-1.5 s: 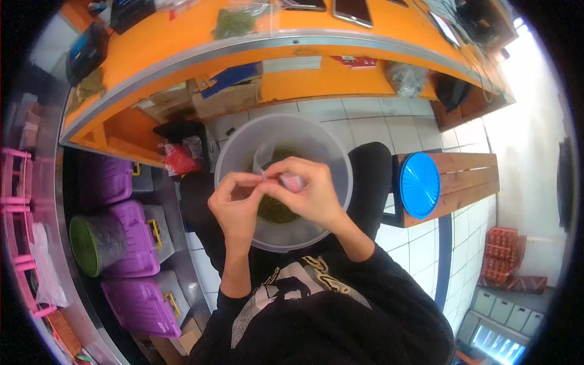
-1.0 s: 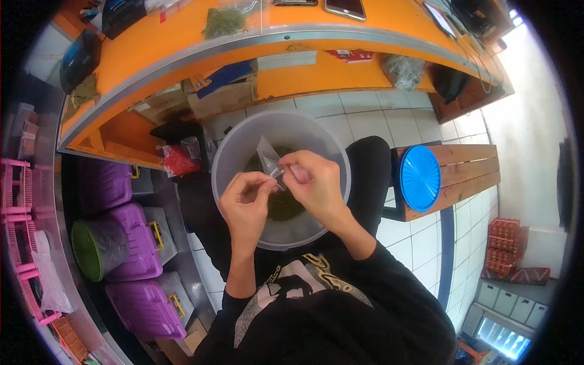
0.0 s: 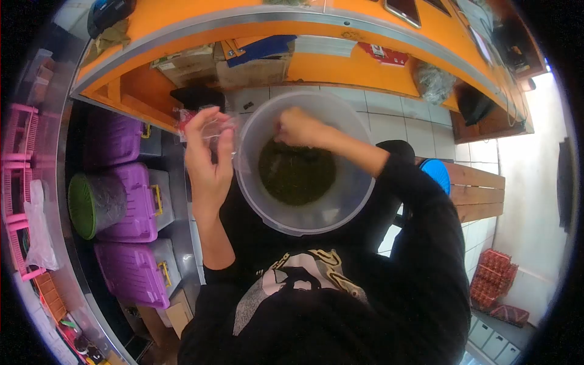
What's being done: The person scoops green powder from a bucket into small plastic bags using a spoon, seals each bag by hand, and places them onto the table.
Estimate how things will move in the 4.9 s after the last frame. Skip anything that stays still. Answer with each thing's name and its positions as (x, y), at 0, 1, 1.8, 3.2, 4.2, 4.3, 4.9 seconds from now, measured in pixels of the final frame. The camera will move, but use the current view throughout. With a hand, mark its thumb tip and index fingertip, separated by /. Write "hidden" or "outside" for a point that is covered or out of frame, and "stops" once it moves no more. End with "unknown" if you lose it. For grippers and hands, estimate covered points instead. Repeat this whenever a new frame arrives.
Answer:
black plastic spoon: (297, 155) (300, 144) (329, 122) (298, 192) stops
bundle of empty zip bags: hidden hidden (360, 132) (365, 159) (335, 158) (331, 155) (324, 5)
small clear zip bag: (222, 130) (217, 163) (250, 159) (314, 161) (301, 158) (298, 156) outside
left hand: (235, 132)/(222, 110) (205, 161)/(198, 140) (250, 167)/(238, 167) (294, 152)/(267, 131) (297, 150)/(266, 138) (296, 148)/(267, 136) (221, 110)/(172, 90)
right hand: (277, 139)/(277, 131) (301, 144)/(303, 142) (334, 111)/(332, 111) (338, 157)/(338, 150) (313, 152)/(323, 142) (310, 150)/(319, 139) outside

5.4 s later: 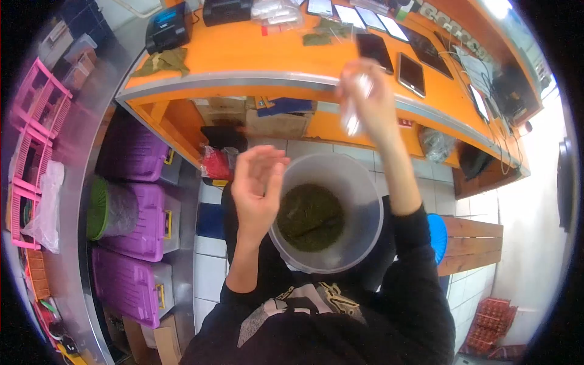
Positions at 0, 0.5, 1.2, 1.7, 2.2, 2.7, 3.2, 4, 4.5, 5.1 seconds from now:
black plastic spoon: (318, 226) (318, 226) (318, 226) (318, 226) (318, 226) (318, 226) (318, 226) (300, 211) (330, 187) (380, 181)
bundle of empty zip bags: (355, 103) (344, 195) (378, 196) (342, 199) (353, 199) (347, 198) (332, 214) (317, 229) (362, 188) (398, 191)
small clear zip bag: hidden hidden (327, 192) (308, 179) (322, 182) (332, 198) (268, 176) (275, 193) (278, 195) (320, 204)
left hand: (280, 166)/(269, 147) (333, 197)/(329, 183) (305, 189)/(305, 188) (320, 195)/(317, 192) (323, 196)/(319, 194) (328, 208)/(336, 172) (286, 181)/(272, 157) (268, 192)/(267, 177) (274, 193)/(268, 191) (333, 215)/(321, 187)
right hand: (341, 77)/(346, 68) (338, 192)/(349, 155) (369, 189)/(371, 171) (320, 195)/(328, 188) (339, 191)/(343, 187) (338, 202)/(334, 192) (312, 220)/(309, 215) (302, 221)/(302, 217) (342, 177)/(343, 176) (385, 168)/(384, 163)

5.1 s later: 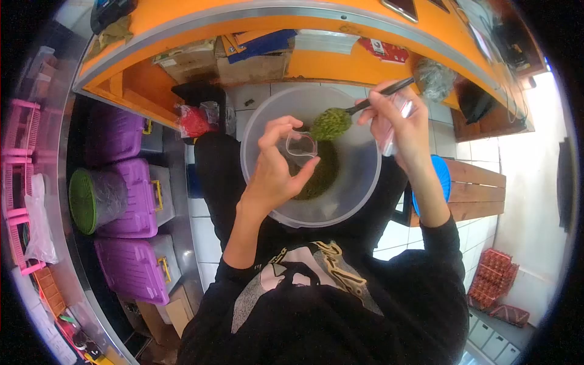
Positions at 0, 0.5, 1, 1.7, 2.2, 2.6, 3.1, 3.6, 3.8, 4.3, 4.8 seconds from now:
bundle of empty zip bags: (394, 126) (372, 148) (363, 151) (339, 145) (374, 19) (309, 141) (314, 139) (345, 148) (378, 135) (329, 154) (333, 152)
small clear zip bag: (300, 148) (299, 139) (316, 150) (300, 147) outside outside stops
small clear zip bag: hidden hidden hidden hidden hidden hidden hidden (309, 153) (295, 129) (287, 123) (300, 137)
left hand: (313, 160)/(291, 126) (314, 144)/(297, 121) (299, 142)/(281, 127) (304, 148)/(273, 123) (230, 118)/(204, 89) (285, 148)/(276, 121) (299, 151)/(295, 142) (287, 148)/(289, 146) (264, 130)/(267, 123) (297, 152)/(294, 146) (289, 146)/(284, 129)
right hand: (374, 96)/(372, 91) (350, 143)/(347, 111) (336, 147)/(336, 139) (318, 144)/(319, 128) outside (286, 146)/(305, 93) (291, 141)/(300, 115) (318, 146)/(327, 138) (359, 115)/(366, 112) (303, 151)/(304, 148) (319, 148)/(321, 145)

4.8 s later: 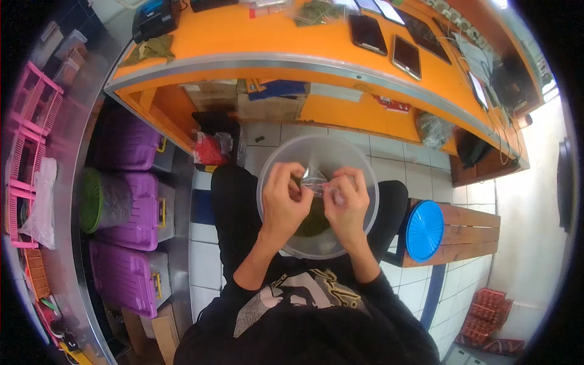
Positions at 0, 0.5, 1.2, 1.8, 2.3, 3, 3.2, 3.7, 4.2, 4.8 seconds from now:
black plastic spoon: hidden hidden (291, 175) (300, 169) (286, 193) (332, 164) (358, 155) (353, 181) (331, 163) (324, 159)
bundle of empty zip bags: (339, 194) (343, 166) (319, 176) (309, 180) (302, 201) (357, 169) (383, 168) (382, 201) (346, 205) (371, 220)
small clear zip bag: (313, 179) (295, 170) (243, 180) (243, 178) (247, 181) (259, 188) (294, 190) (310, 181) (303, 187) (339, 203)
left hand: (303, 186)/(301, 171) (300, 178)/(299, 149) (236, 173)/(228, 169) (234, 175)/(228, 161) (237, 179)/(230, 161) (259, 189)/(241, 167) (304, 202)/(291, 171) (320, 192)/(303, 161) (317, 192)/(301, 173) (318, 199)/(308, 183)
right hand: (327, 190)/(330, 187) (316, 167)/(316, 158) (298, 190)/(291, 183) (299, 163)/(300, 164) (283, 192)/(283, 194) (339, 149)/(336, 153) (371, 138)/(367, 142) (351, 191)/(352, 181) (329, 204)/(325, 176) (359, 209)/(363, 201)

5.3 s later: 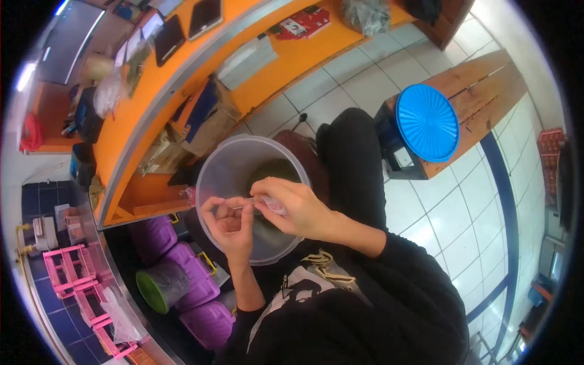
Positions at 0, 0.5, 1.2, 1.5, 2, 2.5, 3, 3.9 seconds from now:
black plastic spoon: (299, 122) (299, 122) (299, 122) (299, 122) (297, 127) (314, 129) (309, 112) (243, 183)
bundle of empty zip bags: (275, 206) (227, 189) (323, 91) (307, 120) (296, 121) (311, 124) (309, 101) hidden
left hand: (250, 207)/(222, 199) (213, 214)/(184, 195) (232, 53)/(225, 23) (229, 42)/(229, 15) (204, 60)/(170, 34) (197, 53)/(169, 28) (234, 51)/(216, 18) (209, 231)/(191, 217)
right hand: (264, 208)/(260, 195) (222, 194)/(216, 190) (317, 88)/(318, 90) (303, 123)/(306, 121) (295, 124)/(295, 119) (309, 127)/(310, 127) (304, 103)/(304, 101) (271, 206)/(268, 204)

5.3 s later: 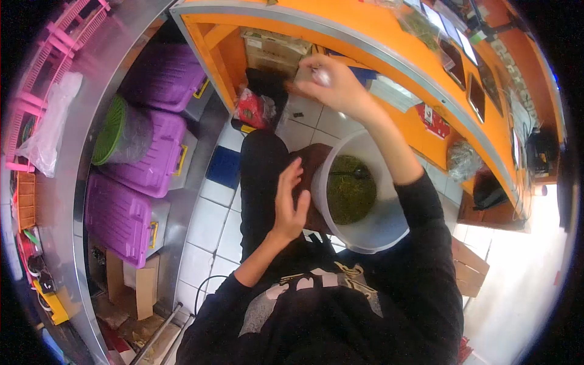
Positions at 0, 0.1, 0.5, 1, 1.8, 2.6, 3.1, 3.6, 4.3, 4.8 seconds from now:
black plastic spoon: (347, 173) (347, 173) hidden hidden hidden hidden hidden hidden (343, 184) (393, 165)
bundle of empty zip bags: (321, 78) (355, 115) (404, 182) (436, 180) (402, 195) (409, 171) hidden hidden (353, 196) (408, 173)
small clear zip bag: hidden hidden hidden (408, 190) (385, 176) (382, 166) (305, 156) (310, 161) (321, 166) (334, 165)
left hand: (307, 190)/(296, 162) (305, 179)/(300, 155) (384, 179)/(385, 161) (391, 181)/(391, 178) (387, 186)/(384, 182) (378, 174)/(393, 147) (295, 137)/(290, 119) (300, 146)/(299, 132) (316, 161)/(314, 138) (341, 175)/(334, 152)
right hand: (304, 84)/(303, 64) (337, 120)/(332, 86) (395, 178)/(404, 149) (419, 178)/(426, 164) (391, 189)/(394, 183) (393, 171)/(395, 159) (342, 174)/(340, 172) (351, 167)/(346, 157) (339, 191)/(338, 190) (396, 155)/(393, 156)

